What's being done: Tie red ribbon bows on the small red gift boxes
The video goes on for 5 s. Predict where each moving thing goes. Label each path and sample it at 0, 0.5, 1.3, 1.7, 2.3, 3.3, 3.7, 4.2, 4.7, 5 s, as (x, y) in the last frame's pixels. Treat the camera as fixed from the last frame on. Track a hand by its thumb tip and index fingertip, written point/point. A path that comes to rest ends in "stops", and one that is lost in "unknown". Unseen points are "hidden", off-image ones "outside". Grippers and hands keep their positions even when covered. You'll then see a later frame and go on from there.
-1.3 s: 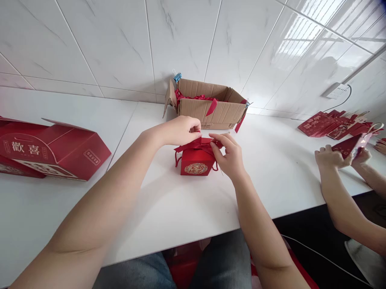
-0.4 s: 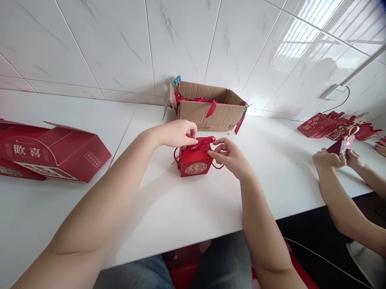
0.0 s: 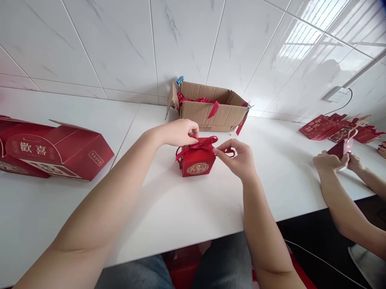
left hand: (197, 144)/(195, 142) (203, 145)/(202, 143) (202, 140)/(201, 141) (201, 140)/(200, 140) (198, 139)/(196, 138) (201, 139)/(200, 140) (205, 140)/(203, 140) (207, 140)/(204, 141) (205, 142)/(203, 141) (203, 142)/(192, 143)
right hand: (214, 151)/(218, 153) (225, 144)/(220, 132) (216, 142)/(212, 143) (213, 147)/(205, 147) (213, 147)/(206, 150) (214, 146)/(212, 154) (218, 146)/(211, 150) (217, 145)/(212, 151) (219, 146)/(212, 149) (221, 143)/(215, 147)

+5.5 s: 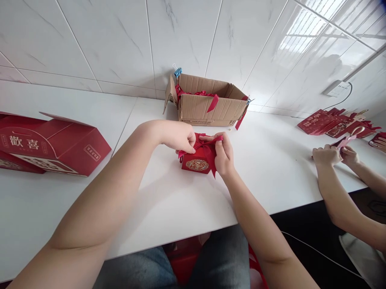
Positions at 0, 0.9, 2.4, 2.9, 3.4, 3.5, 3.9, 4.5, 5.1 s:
left hand: (193, 155)/(182, 154) (202, 136)/(204, 139) (198, 132)/(197, 135) (197, 132)/(195, 133) (196, 141)/(197, 141) (197, 144)/(193, 143) (200, 139)/(187, 141) (197, 138)/(186, 139) (200, 137)/(190, 139)
right hand: (218, 137)/(213, 142) (220, 136)/(212, 134) (215, 140)/(209, 145) (219, 138)/(212, 141) (220, 137)/(213, 139) (219, 138)/(213, 143) (216, 142)/(205, 148) (214, 143)/(213, 146) (217, 136)/(216, 143)

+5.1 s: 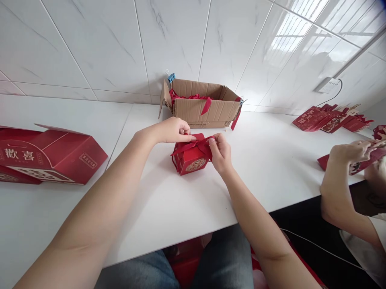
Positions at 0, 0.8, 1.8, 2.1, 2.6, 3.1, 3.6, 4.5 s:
red ribbon bow: (197, 144) (199, 138) (202, 142) stops
left hand: (195, 140)/(185, 142) (200, 133)/(197, 127) (201, 147)/(191, 143) (206, 151)/(191, 146) (203, 153)/(191, 146) stops
right hand: (211, 138)/(211, 145) (214, 140)/(216, 141) (208, 144)/(215, 136) (212, 142)/(213, 138) (214, 137)/(215, 132) (210, 141)/(213, 136) (211, 147)/(212, 140) (214, 138)/(217, 136)

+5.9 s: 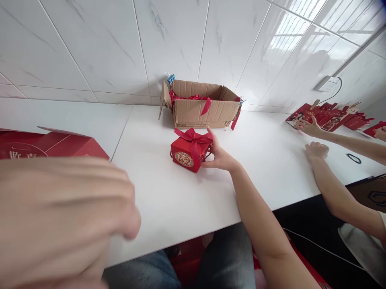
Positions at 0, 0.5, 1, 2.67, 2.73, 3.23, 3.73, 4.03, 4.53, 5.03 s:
small red gift box with round gold emblem: (189, 153) (190, 148) (183, 158) (250, 132) (288, 124) stops
small red gift box with Chinese characters: (63, 148) (63, 148) (63, 148) (63, 148) (63, 148) (63, 148) (20, 155) (125, 139) (192, 135) (192, 137)
red ribbon bow: (194, 140) (194, 136) (187, 149) (260, 126) (264, 123) (264, 123) hidden hidden hidden hidden
right hand: (199, 166)/(207, 127) (193, 162)/(210, 124) (189, 171)/(199, 130) (246, 143)/(278, 136) (245, 144)/(277, 137) (169, 165)/(174, 137) (27, 186)/(56, 122) (129, 150)/(129, 109) (194, 135)/(190, 111) (206, 112)/(200, 108)

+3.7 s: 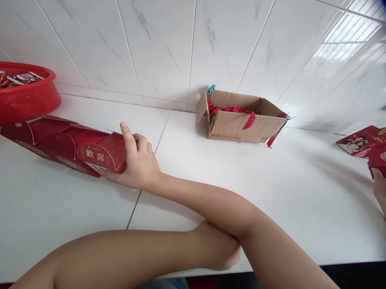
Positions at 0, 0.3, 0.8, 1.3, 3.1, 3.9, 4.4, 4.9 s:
small red gift box with Chinese characters: (109, 156) (175, 146) (232, 148) (230, 149) (211, 160) (213, 162) stops
long red satin ribbon: hidden hidden hidden (253, 118) (321, 168) (264, 174) (260, 175) (258, 174)
left hand: (235, 246)/(235, 250) (238, 248)/(231, 245) (235, 243)/(228, 245) (233, 241)/(229, 244) (214, 174)/(203, 137) (216, 178)/(209, 141) stops
right hand: (98, 177)/(125, 123) (174, 155)/(180, 115) (239, 149)/(234, 122) (252, 124)/(243, 120) (305, 126)/(303, 143) (237, 147)/(251, 155) (237, 145)/(237, 147) (236, 150)/(238, 152)

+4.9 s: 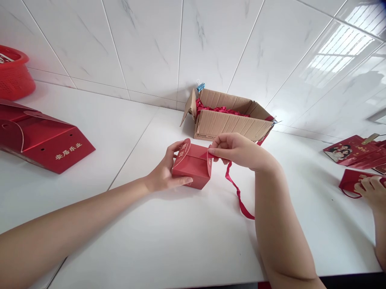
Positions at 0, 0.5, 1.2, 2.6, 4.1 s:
small red gift box with Chinese characters: (193, 165) (193, 166) (194, 172) (191, 178) (191, 178)
long red satin ribbon: (232, 180) (230, 179) (223, 180) (212, 174) (198, 141)
left hand: (191, 182)/(186, 141) (192, 183)/(188, 142) (189, 193)/(186, 147) (171, 162)/(179, 163) (193, 43)/(194, 82)
right hand: (210, 152)/(213, 155) (216, 154)/(217, 152) (214, 164)/(201, 167) (196, 154)/(185, 155) (206, 145)/(198, 145)

